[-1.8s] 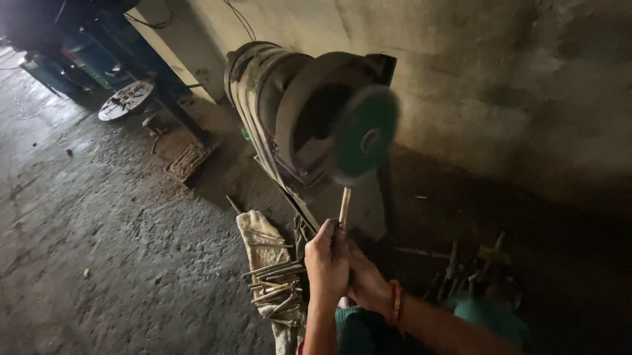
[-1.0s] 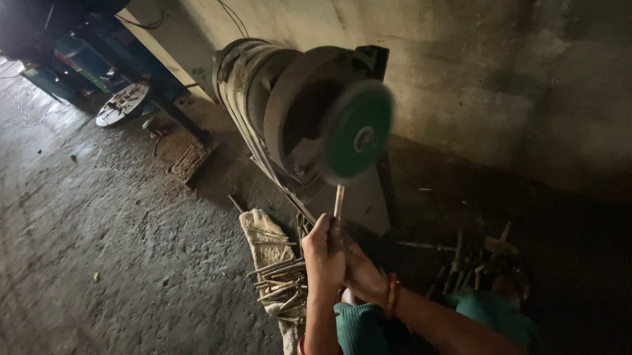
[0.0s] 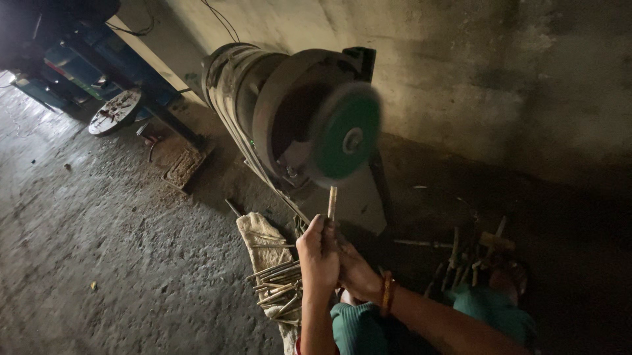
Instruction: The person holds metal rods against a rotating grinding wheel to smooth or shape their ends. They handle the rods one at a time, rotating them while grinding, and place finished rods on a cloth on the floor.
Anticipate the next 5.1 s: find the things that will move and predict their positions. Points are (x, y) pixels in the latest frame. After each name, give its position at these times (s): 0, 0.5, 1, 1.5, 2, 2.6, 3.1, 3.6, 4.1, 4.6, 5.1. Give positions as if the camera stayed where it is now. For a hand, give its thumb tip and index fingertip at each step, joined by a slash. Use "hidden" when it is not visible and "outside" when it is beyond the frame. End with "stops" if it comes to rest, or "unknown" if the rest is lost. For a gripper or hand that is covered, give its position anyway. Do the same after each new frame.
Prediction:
metal rod with brass fitting: (330, 224) (365, 274) (396, 301) (398, 289) outside outside (365, 257) (348, 222) (350, 220) (350, 224) (360, 218)
left hand: (330, 228)/(333, 228) (362, 267)/(364, 258) (383, 308)/(395, 309) (373, 293)/(396, 284) outside (393, 343)/(389, 313) (370, 261)/(371, 252) (342, 222)/(353, 214) (345, 210)/(352, 211) (346, 211)/(353, 205) (350, 215)/(358, 215)
right hand: (331, 247)/(318, 251) (373, 259)/(361, 248) (414, 290)/(406, 273) (431, 318)/(436, 290) outside (502, 327)/(491, 335) (376, 273)/(374, 252) (356, 247)/(348, 221) (355, 242)/(346, 228) (356, 240)/(348, 235) (373, 242)/(375, 222)

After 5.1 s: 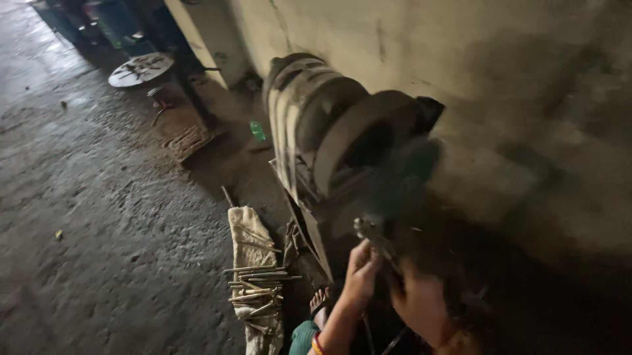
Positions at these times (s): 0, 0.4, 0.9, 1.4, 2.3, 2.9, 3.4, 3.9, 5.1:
metal rod with brass fitting: (385, 252) (401, 259) (398, 261) (396, 264) (404, 262) (403, 261) (404, 262) (405, 262) (400, 258)
left hand: (378, 248)/(386, 251) (391, 249)/(403, 249) (387, 248)/(400, 248) (388, 251)/(403, 244) (396, 252)/(408, 251) (395, 248)/(406, 247) (397, 250)/(411, 246) (394, 250)/(412, 242) (390, 251)/(404, 242)
right hand: (391, 280)/(397, 260) (413, 272)/(420, 260) (406, 284)/(411, 267) (407, 282)/(417, 271) (413, 285)/(428, 271) (418, 284)/(432, 276) (415, 284)/(430, 278) (412, 283)/(431, 279) (408, 279)/(426, 276)

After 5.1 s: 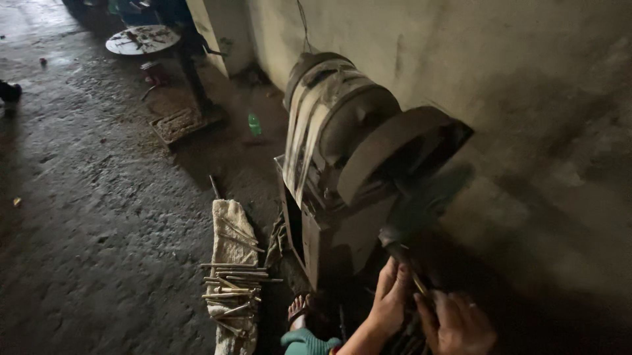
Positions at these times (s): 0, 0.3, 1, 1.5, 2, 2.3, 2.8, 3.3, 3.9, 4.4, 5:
metal rod with brass fitting: (412, 274) (413, 275) (416, 278) (415, 281) (402, 274) (388, 275) (387, 276) (388, 274) (388, 268) stops
left hand: (403, 267)/(418, 259) (405, 265)/(419, 260) (408, 269)/(419, 266) (410, 269)/(424, 257) (395, 258)/(410, 256) (383, 254)/(399, 263) (384, 253)/(399, 262) (384, 252)/(399, 258) (387, 250)/(399, 253) (391, 253)/(404, 250) (389, 253)/(394, 261)
right hand: (419, 297)/(437, 296) (421, 302)/(437, 296) (421, 303)/(437, 297) (422, 302)/(438, 304) (416, 310)/(421, 289) (391, 306)/(389, 289) (389, 304)/(377, 285) (388, 300)/(380, 291) (395, 295)/(384, 298) (399, 295)/(389, 300) (386, 291)/(376, 298)

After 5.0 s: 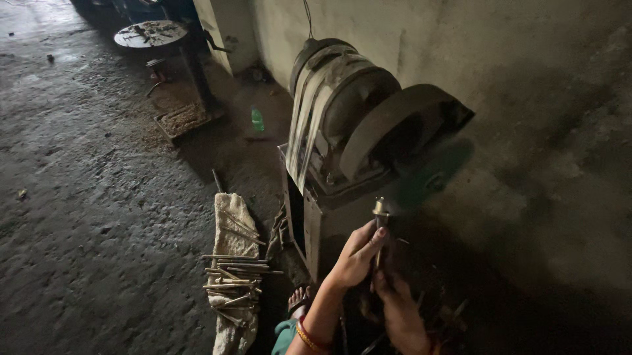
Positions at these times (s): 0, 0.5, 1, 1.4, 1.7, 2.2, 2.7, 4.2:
right hand: (381, 271)/(372, 279) (380, 276)/(371, 274) (380, 274)/(371, 269) (380, 277)/(373, 271) (381, 275)/(373, 274) (384, 275)/(379, 282) (391, 281)/(383, 287) (395, 279)/(386, 286)

